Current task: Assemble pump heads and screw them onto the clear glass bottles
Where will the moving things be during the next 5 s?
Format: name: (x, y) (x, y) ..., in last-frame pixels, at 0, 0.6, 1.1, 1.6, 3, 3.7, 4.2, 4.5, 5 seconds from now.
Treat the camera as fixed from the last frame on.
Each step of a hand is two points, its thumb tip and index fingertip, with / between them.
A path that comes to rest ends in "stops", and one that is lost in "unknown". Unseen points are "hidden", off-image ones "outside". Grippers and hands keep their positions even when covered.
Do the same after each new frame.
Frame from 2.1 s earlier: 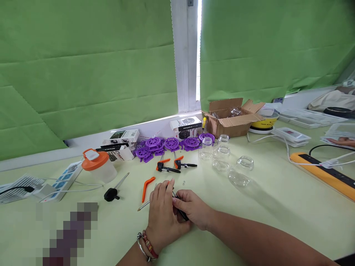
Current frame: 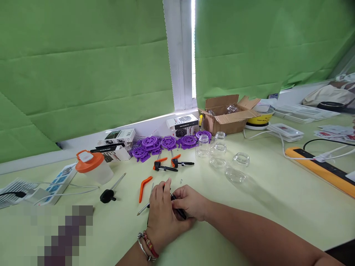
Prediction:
black pump head assembly with orange trigger: (174, 199) (173, 198) (174, 198) (174, 198) (174, 197) (169, 198) (166, 200) (167, 203) (168, 203)
tiny metal screw: (181, 181) (181, 181) (181, 181) (181, 181) (181, 181) (181, 181) (183, 182) (175, 204) (173, 203)
left hand: (187, 214)/(171, 180) (184, 211)/(170, 181) (184, 209)/(171, 182) (190, 211)/(171, 182) (186, 208)/(172, 184) (182, 213)/(167, 187) (182, 219)/(166, 192) (181, 223)/(167, 195) (181, 225)/(167, 197)
right hand: (170, 207)/(174, 207) (171, 204)/(175, 206) (170, 203)/(175, 206) (171, 200)/(176, 205) (169, 199)/(175, 207) (184, 180)/(179, 181) (186, 179)/(186, 182) (179, 201)/(179, 203) (180, 206)/(176, 207)

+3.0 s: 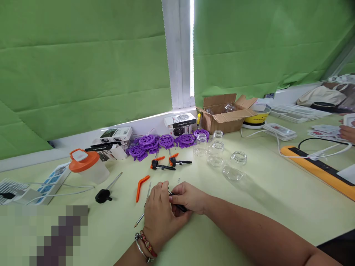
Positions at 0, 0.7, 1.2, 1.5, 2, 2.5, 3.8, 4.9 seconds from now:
black pump head assembly with orange trigger: (171, 197) (166, 198) (164, 199) (165, 202) (165, 203) (165, 203) stops
tiny metal screw: (179, 180) (178, 180) (180, 181) (172, 204) (170, 203) hidden hidden hidden
left hand: (183, 207)/(169, 183) (179, 212)/(164, 186) (179, 218)/(163, 191) (179, 222)/(164, 194) (178, 224)/(165, 197) (179, 226)/(165, 198) (179, 227)/(165, 199) (181, 230)/(166, 201)
right hand: (167, 199)/(173, 206) (181, 179)/(176, 180) (183, 178)/(183, 180) (177, 200)/(176, 203) (177, 206)/(174, 207) (177, 205)/(174, 208) (178, 208)/(175, 209) (176, 209)/(179, 211)

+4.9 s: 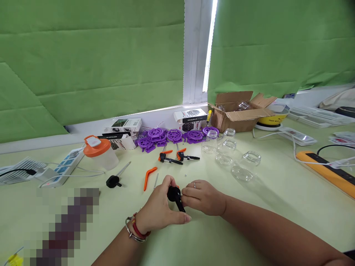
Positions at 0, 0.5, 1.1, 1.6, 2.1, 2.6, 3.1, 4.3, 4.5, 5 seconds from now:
left hand: (190, 220)/(175, 192) (190, 220)/(176, 192) (190, 220)/(176, 192) (188, 216)/(174, 190) (183, 209)/(170, 187) (184, 208)/(169, 185) (183, 209)/(170, 187) (183, 206)/(169, 187) (183, 207)/(169, 187) (180, 205)/(172, 186)
right hand: (184, 201)/(186, 202) (183, 201)/(185, 202) (182, 202)/(187, 202) (181, 202)/(182, 198) (184, 204)/(179, 192) (186, 204)/(180, 195) (187, 206)/(180, 194) (188, 204)/(179, 194) (187, 200)/(181, 196) (175, 196)/(178, 209)

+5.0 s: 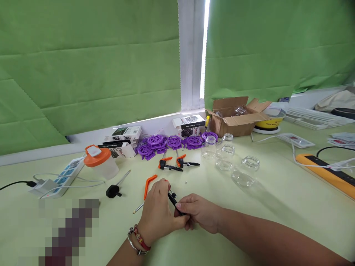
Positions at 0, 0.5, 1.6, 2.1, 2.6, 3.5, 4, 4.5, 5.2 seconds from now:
black pump head assembly with orange trigger: (172, 198) (172, 191) (153, 174) (157, 170) stops
round black pump body with metal stem: (114, 191) (114, 191) (114, 191) (114, 191) (114, 191) (113, 189) (114, 185) (123, 182) (167, 187)
bent orange trigger lever: (148, 183) (148, 183) (148, 183) (148, 183) (148, 183) (148, 183) (145, 201) (174, 185) (214, 172)
left hand: (180, 214)/(172, 194) (186, 215)/(171, 177) (152, 170)/(151, 173) (154, 166)/(151, 171) (157, 169)/(153, 173) (119, 190)/(116, 189) (121, 181)/(116, 181) (132, 173)/(132, 178) (174, 186)/(169, 184)
right hand: (176, 205)/(178, 218) (176, 203)/(181, 214) (185, 183)/(185, 176) (188, 182)/(186, 177) (188, 183)/(186, 179) (181, 190)/(178, 189) (154, 192)/(147, 190) (171, 181)/(165, 176) (199, 172)/(195, 166)

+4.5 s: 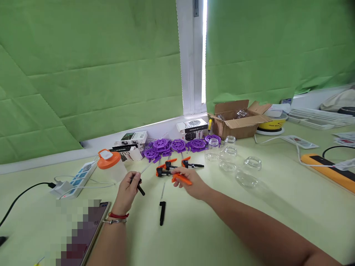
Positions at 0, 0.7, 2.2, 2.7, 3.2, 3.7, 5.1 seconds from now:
round black pump body with metal stem: (135, 180) (172, 185) (179, 189) (182, 194) (186, 200) (187, 205) (156, 183)
bent orange trigger lever: (181, 178) (206, 169) (193, 184) (192, 190) (188, 196) (189, 200) (158, 176)
left hand: (141, 174)/(141, 179) (180, 185)/(175, 184) (184, 193)/(182, 187) (191, 198)/(186, 191) (196, 206)/(189, 187) (185, 196)/(190, 188) (151, 175)/(157, 173)
right hand: (177, 181)/(171, 176) (203, 172)/(199, 167) (196, 195)/(195, 186) (192, 201)/(191, 191) (192, 199)/(188, 197) (189, 206)/(189, 202) (173, 193)/(168, 196)

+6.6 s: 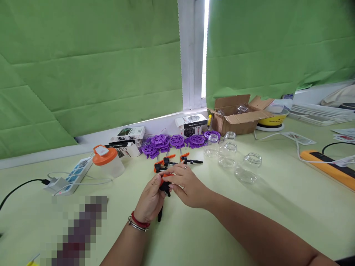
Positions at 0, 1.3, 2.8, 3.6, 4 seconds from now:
round black pump body with metal stem: (165, 185) (168, 183) (169, 185) (175, 181) (178, 180)
bent orange trigger lever: (166, 176) (171, 173) (171, 174) (173, 183) (179, 175)
black pump nozzle barrel: (160, 214) (187, 195) (185, 193) (193, 205) (195, 197)
left hand: (160, 175)/(168, 171) (164, 175)/(172, 174) (161, 178)/(163, 169) (184, 191)/(175, 172) (195, 210)/(179, 174)
right hand: (173, 185)/(164, 185) (186, 201)/(183, 199) (181, 200)/(182, 197) (183, 202)/(183, 206) (185, 200)/(184, 205)

